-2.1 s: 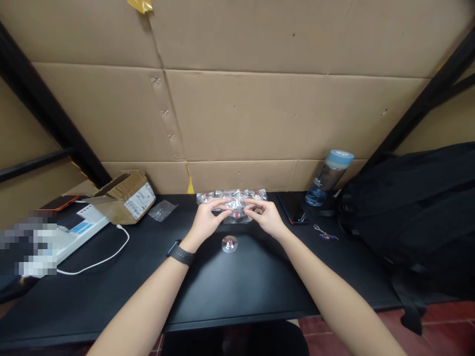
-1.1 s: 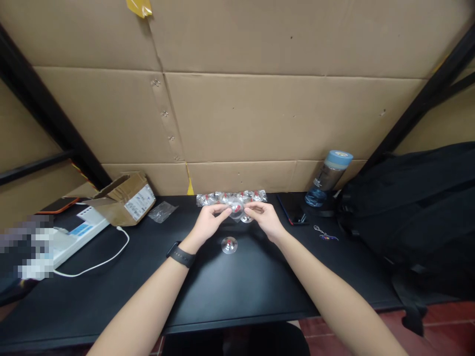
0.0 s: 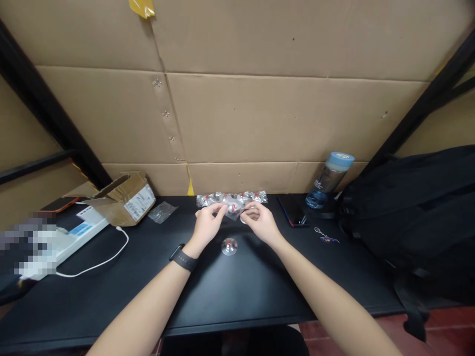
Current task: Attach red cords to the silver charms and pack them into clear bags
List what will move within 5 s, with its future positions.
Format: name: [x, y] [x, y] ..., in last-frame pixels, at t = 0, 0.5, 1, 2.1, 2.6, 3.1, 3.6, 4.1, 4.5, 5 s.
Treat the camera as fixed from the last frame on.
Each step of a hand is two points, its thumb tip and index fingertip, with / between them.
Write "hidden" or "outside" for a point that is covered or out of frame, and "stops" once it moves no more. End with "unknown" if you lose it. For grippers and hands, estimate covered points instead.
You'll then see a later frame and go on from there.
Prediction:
small clear plastic bag: [234, 210] [234, 213] [200, 203] [195, 205] stops
round silver charm: [229, 246] [229, 246] [229, 246] [221, 234] [232, 208] [236, 213] [232, 208] [251, 207] [255, 224] [254, 231]
round silver charm: [244, 219] [246, 218] [247, 218] [249, 218] [244, 206] [240, 214] [234, 210] [251, 209] [257, 224] [255, 231]
small clear plastic bag: [162, 212] [162, 212] [162, 212] [162, 212] [162, 212] [162, 212] [162, 212] [202, 216] [233, 220] [236, 223]
left hand: [228, 208]/[229, 209] [238, 220]/[237, 213] [197, 202]/[201, 201] [221, 228]/[221, 235] [228, 209]/[229, 211] [233, 213]/[234, 214] [221, 207]/[224, 206] unknown
right hand: [241, 216]/[244, 208] [240, 222]/[241, 213] [254, 213]/[251, 209] [252, 217]/[250, 219] [247, 206]/[247, 210] [241, 214]/[241, 210] [239, 217]/[238, 210] [247, 213]/[245, 204] [256, 230]/[249, 221] [253, 238]/[252, 231]

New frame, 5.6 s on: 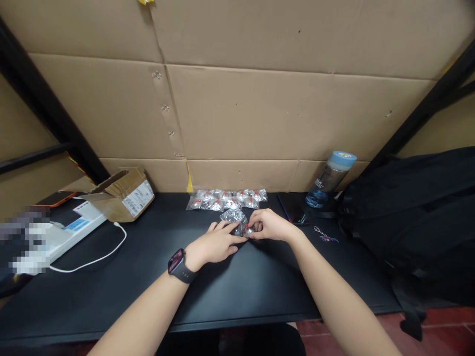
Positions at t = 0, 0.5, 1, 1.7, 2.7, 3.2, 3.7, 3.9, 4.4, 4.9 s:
small clear plastic bag: [235, 220] [234, 220] [235, 220] [239, 225] [237, 218] [236, 219] [240, 219] [245, 214] [252, 202] [251, 204]
left hand: [235, 248]/[249, 241] [232, 248]/[247, 242] [230, 249]/[247, 241] [224, 243]/[245, 244] [227, 221]/[229, 213] [234, 227]/[235, 219] [235, 220]/[233, 222] [236, 224]/[237, 225] [203, 205]/[205, 183] [193, 208]/[201, 200]
right hand: [251, 237]/[248, 232] [246, 234]/[247, 229] [248, 232]/[246, 221] [243, 221]/[242, 211] [246, 219]/[243, 210] [242, 223]/[237, 219] [244, 223]/[242, 214] [251, 217]/[248, 207] [258, 195]/[260, 187] [275, 204]/[274, 197]

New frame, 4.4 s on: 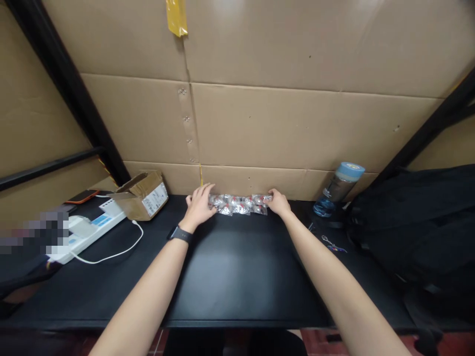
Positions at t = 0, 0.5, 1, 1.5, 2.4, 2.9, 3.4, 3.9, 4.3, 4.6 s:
small clear plastic bag: [205, 207] [204, 208] [203, 209] [207, 207] [199, 203] [199, 203] [203, 203] [239, 223] [243, 225] [254, 236]
left hand: [214, 208]/[216, 187] [204, 210]/[212, 203] [205, 202]/[214, 195] [207, 219]/[211, 211] [208, 230]/[209, 218] [213, 236]/[215, 221] [204, 208]/[208, 200] [239, 219]/[239, 217] [241, 218]/[243, 216] [230, 208]/[236, 209]
right hand: [265, 201]/[267, 193] [282, 211]/[282, 204] [281, 217]/[280, 209] [270, 232]/[266, 227] [264, 246]/[263, 224] [261, 244]/[263, 224] [264, 243]/[263, 226] [254, 228]/[250, 222] [253, 229]/[253, 229] [259, 220]/[258, 223]

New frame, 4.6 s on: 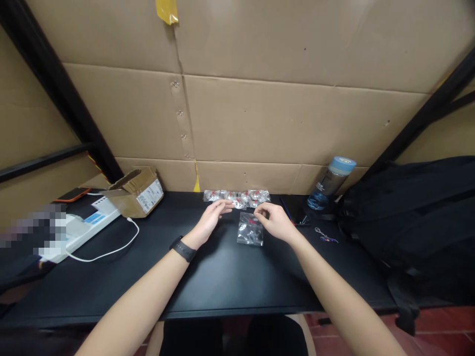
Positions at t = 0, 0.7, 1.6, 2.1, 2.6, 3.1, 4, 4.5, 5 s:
small clear plastic bag: [251, 229] [257, 220] [261, 214] [251, 205] [198, 210] [191, 201] [191, 201] [191, 201] [185, 200]
round silver charm: hidden hidden hidden [249, 228] [249, 228] [251, 224] [239, 220] [242, 227] [244, 232]
round silver charm: hidden hidden hidden [258, 217] [256, 217] [254, 221] [242, 220] [245, 225] [258, 217]
short red cord: hidden hidden hidden hidden hidden [247, 228] [236, 228] [230, 228] [230, 229]
left hand: [227, 204]/[233, 204] [230, 213]/[234, 213] [233, 216]/[236, 216] [232, 209]/[232, 198] [193, 204]/[194, 195] [216, 207]/[220, 207] [235, 217]/[235, 220] [227, 225]/[224, 227] [197, 206]/[193, 201]
right hand: [256, 214]/[255, 218] [261, 208]/[262, 205] [268, 201]/[268, 197] [264, 199]/[266, 196] [251, 223]/[245, 218] [251, 225]/[243, 224] [236, 232]/[235, 213] [243, 239]/[239, 223] [258, 225]/[253, 216]

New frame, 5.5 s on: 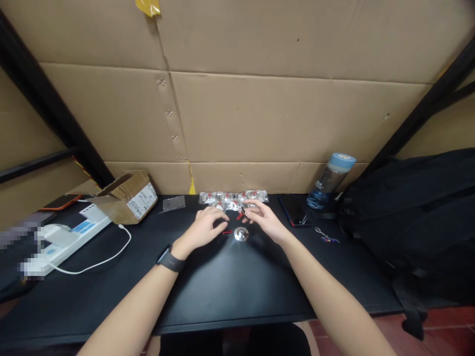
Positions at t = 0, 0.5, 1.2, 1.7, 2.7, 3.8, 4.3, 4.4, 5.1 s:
round silver charm: [241, 234] [241, 234] [240, 235] [260, 225] [268, 221] stops
round silver charm: [249, 209] [232, 219] [244, 232] [261, 223] [268, 220] stops
short red cord: [226, 232] [226, 232] [219, 237] [215, 240] stops
short red cord: [240, 216] [230, 221] [231, 229] [217, 237] hidden [213, 233] [213, 233] [213, 233] hidden
small clear plastic bag: [216, 207] [216, 207] [216, 207] [216, 207] [230, 226] [164, 190] [176, 203] [178, 204] [172, 204]
left hand: [226, 222]/[228, 220] [233, 219]/[234, 220] [232, 231]/[233, 229] [216, 231]/[216, 228] [231, 218]/[232, 215] [155, 192]/[159, 186] [169, 202]/[177, 197] [169, 200]/[177, 196] [231, 226]/[236, 220]
right hand: [246, 214]/[243, 204] [232, 227]/[238, 217] [243, 242]/[238, 232] [262, 229]/[256, 222] [233, 220]/[235, 214] [233, 226]/[234, 224] [233, 227]/[234, 221] [233, 227]/[236, 220] [241, 221]/[240, 212]

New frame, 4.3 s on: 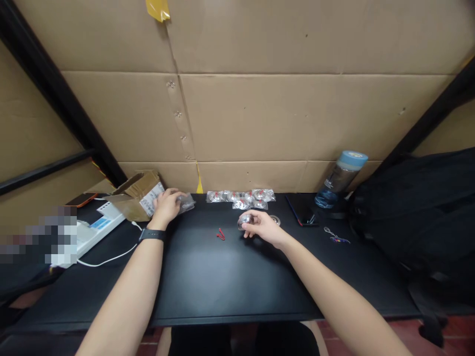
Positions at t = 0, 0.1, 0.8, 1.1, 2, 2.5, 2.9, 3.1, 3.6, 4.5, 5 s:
round silver charm: [243, 222] [243, 223] [244, 225] [243, 222] [245, 223] [247, 225] [248, 224] [249, 220] [255, 217] hidden hidden
round silver charm: [246, 218] [248, 218] [250, 215] [244, 216] [273, 217] [273, 217] hidden hidden hidden hidden hidden
short red cord: hidden hidden hidden hidden hidden [244, 227] [242, 223] [241, 222] [238, 218] [223, 232] [223, 231]
small clear plastic bag: [241, 204] [241, 204] [241, 204] [241, 204] [241, 204] [241, 204] [241, 204] [241, 204] [241, 204] [241, 204] [242, 215]
left hand: [178, 201]/[185, 197] [178, 200]/[186, 196] [238, 225]/[243, 219] [241, 219]/[243, 219] [224, 230]/[225, 229] [244, 227]/[242, 229] [244, 224]/[243, 227] [241, 220]/[243, 224] [235, 214]/[233, 221] [227, 237]/[231, 236] [229, 225]/[230, 224]
right hand: [241, 226]/[241, 220] [241, 226]/[243, 219] [249, 220]/[248, 211] [246, 219]/[241, 208] [275, 226]/[270, 213] [265, 222]/[262, 213] [249, 233]/[244, 221] [243, 230]/[242, 215] [251, 223]/[247, 213] [258, 219]/[254, 209] [246, 220]/[241, 214]

